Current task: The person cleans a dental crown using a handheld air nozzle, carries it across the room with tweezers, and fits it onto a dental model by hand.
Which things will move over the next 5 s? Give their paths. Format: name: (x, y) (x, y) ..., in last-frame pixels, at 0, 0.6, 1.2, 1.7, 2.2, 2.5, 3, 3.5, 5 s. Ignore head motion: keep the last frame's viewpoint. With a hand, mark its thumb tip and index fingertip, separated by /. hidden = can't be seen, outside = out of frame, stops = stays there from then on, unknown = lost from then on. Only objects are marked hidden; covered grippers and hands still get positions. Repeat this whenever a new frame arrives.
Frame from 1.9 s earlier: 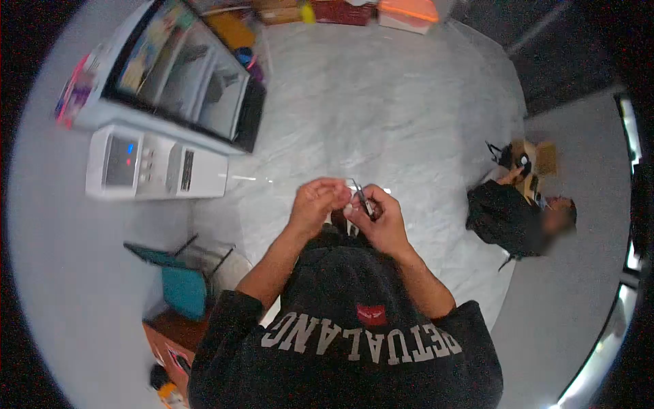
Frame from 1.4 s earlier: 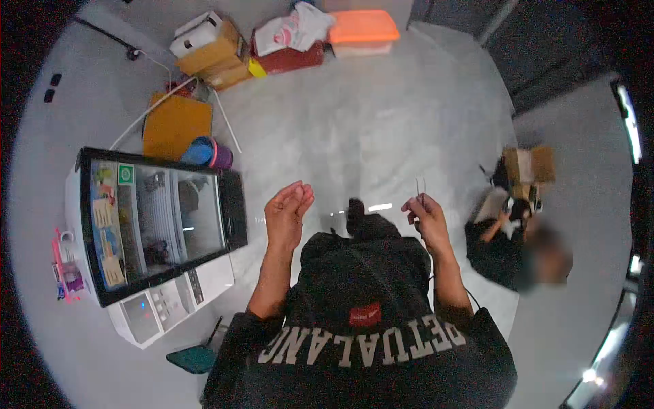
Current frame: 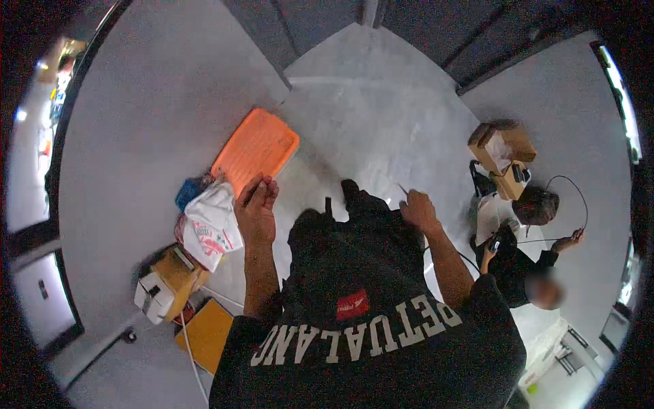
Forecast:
metal tweezers: (405, 191) (355, 25) outside outside outside outside outside outside hidden
dark door with sign: (268, 26) (268, 26) (268, 26) (268, 26) (268, 26) (268, 26) (268, 26) (268, 26) outside
left hand: (261, 185)/(261, 175) (264, 48)/(263, 45) (277, 3)/(277, 3) outside outside outside outside outside outside
right hand: (401, 202)/(411, 199) (341, 21)/(342, 35) outside outside outside outside outside outside outside

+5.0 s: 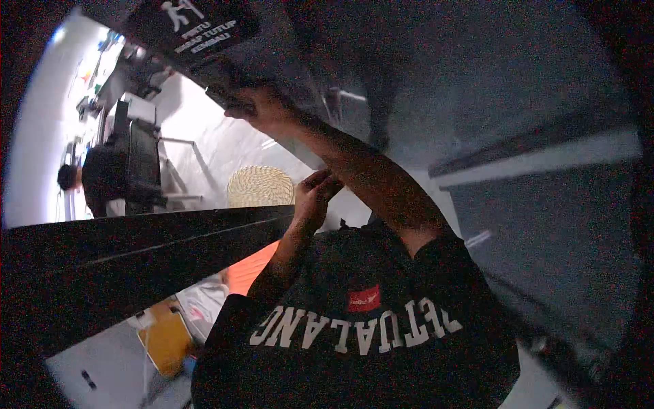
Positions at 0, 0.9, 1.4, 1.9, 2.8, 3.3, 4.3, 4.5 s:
metal tweezers: hidden hidden hidden (280, 49) (229, 130) (203, 190) (211, 187) (227, 88)
small dental crown: hidden hidden (264, 6) (271, 14) (262, 20) (261, 21) (259, 13) outside
dark door with sign: (342, 87) outside outside (332, 38) (253, 86) (261, 162) (287, 145) (267, 71)
left hand: (332, 178)/(336, 172) (262, 46)/(261, 48) (261, 4)/(263, 6) (270, 12)/(276, 12) (261, 18)/(268, 20) (260, 19)/(267, 20) (259, 13)/(266, 11) outside
right hand: (223, 114)/(230, 103) (267, 16)/(267, 11) (287, 2)/outside (280, 44)/(287, 42) (210, 109)/(201, 114) (214, 181)/(225, 187) (234, 178)/(239, 184) (284, 60)/(289, 64)

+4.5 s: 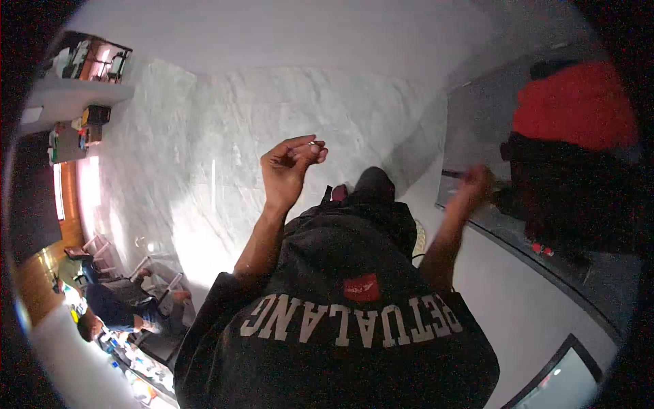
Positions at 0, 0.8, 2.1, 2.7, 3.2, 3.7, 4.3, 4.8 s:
metal tweezers: (502, 249) (117, 86) (90, 30) outside hidden hidden hidden hidden
small dental crown: (315, 147) (108, 104) (87, 50) outside hidden hidden hidden hidden
left hand: (315, 148)/(314, 138) (107, 102)/(110, 102) (86, 49)/(88, 49) outside unknown
right hand: (479, 169)/(477, 166) (130, 88)/(131, 86) (94, 32)/(97, 30) outside unknown

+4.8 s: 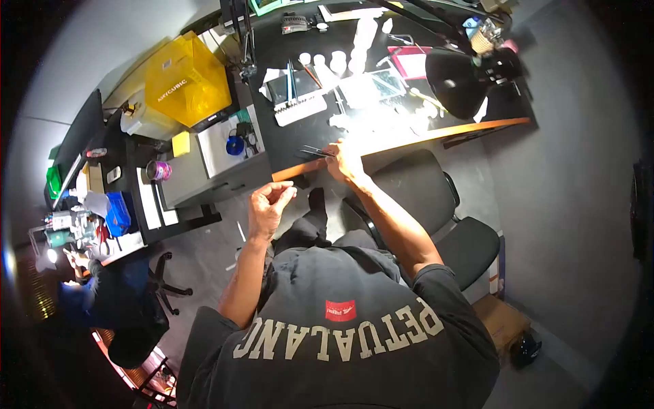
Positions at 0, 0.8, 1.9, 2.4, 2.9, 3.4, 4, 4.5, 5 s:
metal tweezers: (319, 152) (319, 133) stops
small dental crown: (292, 187) (299, 136) (320, 140) (322, 136) (322, 122) (330, 112) (337, 106) (339, 106) (343, 108)
small white tissue: (339, 121) (347, 117) (330, 144) (331, 143) (344, 130) (337, 122) (341, 116) stops
left hand: (291, 190)/(292, 185) (298, 137)/(300, 133) (318, 146)/(326, 125) (319, 141)/(324, 132) (323, 126)/(323, 121) (331, 113)/(330, 111) (333, 107)/(337, 102) (339, 105)/(339, 103) (343, 111)/(345, 108)
right hand: (327, 156)/(325, 148) (337, 122)/(338, 124) (327, 143)/(329, 138) (331, 141)/(326, 136) (344, 123)/(347, 120) (343, 113)/(347, 113) (342, 107)/(348, 108) (347, 108)/(354, 110) (348, 111)/(355, 113)

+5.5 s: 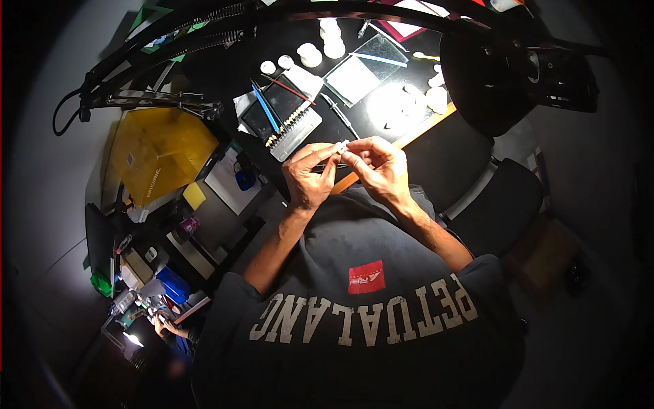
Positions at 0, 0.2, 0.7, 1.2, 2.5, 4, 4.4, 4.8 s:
small dental crown: (339, 149) (341, 149) (346, 153) (345, 152) (345, 157) (408, 138) (415, 147) (386, 159)
yellowish dental model: hidden hidden hidden hidden hidden hidden (387, 123) (370, 168)
left hand: (337, 152)/(339, 143) (340, 153)/(343, 144) (337, 154)/(327, 129) (337, 155)/(331, 134) (338, 165)/(332, 156) (359, 138)/(354, 125) (390, 131)/(393, 126) (365, 168)/(365, 168)
right hand: (346, 157)/(348, 151) (346, 157)/(346, 148) (356, 158)/(347, 146) (359, 155)/(348, 147) (354, 159)/(345, 154) (409, 140)/(410, 135) (415, 151)/(416, 145) (389, 164)/(389, 157)

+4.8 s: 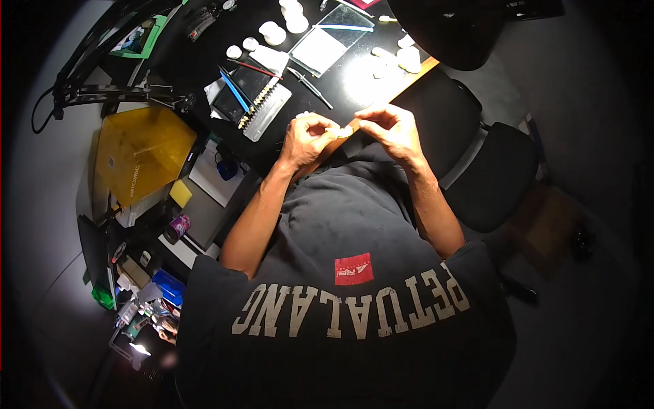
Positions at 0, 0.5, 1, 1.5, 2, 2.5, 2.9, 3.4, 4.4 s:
small dental crown: (358, 119) (338, 138) (340, 137) (340, 133) (338, 123) (332, 122) (332, 122) (331, 120) (329, 115)
yellowish dental model: (342, 132) (332, 141) (333, 141) (332, 135) (324, 126) stops
left hand: (337, 132)/(337, 132) (336, 142)/(332, 136) (334, 138)/(332, 135) (334, 132)/(333, 128) (330, 129)/(326, 120) (324, 127)/(324, 120) (319, 126)/(321, 126) (318, 126)/(323, 125) (322, 130)/(324, 120)
right hand: (362, 123)/(360, 116) (346, 144)/(343, 137) (347, 141)/(343, 138) (345, 135)/(344, 132) (337, 129)/(334, 118) (333, 132)/(333, 118) (332, 132)/(331, 122) (333, 127)/(331, 119) (340, 118)/(333, 111)

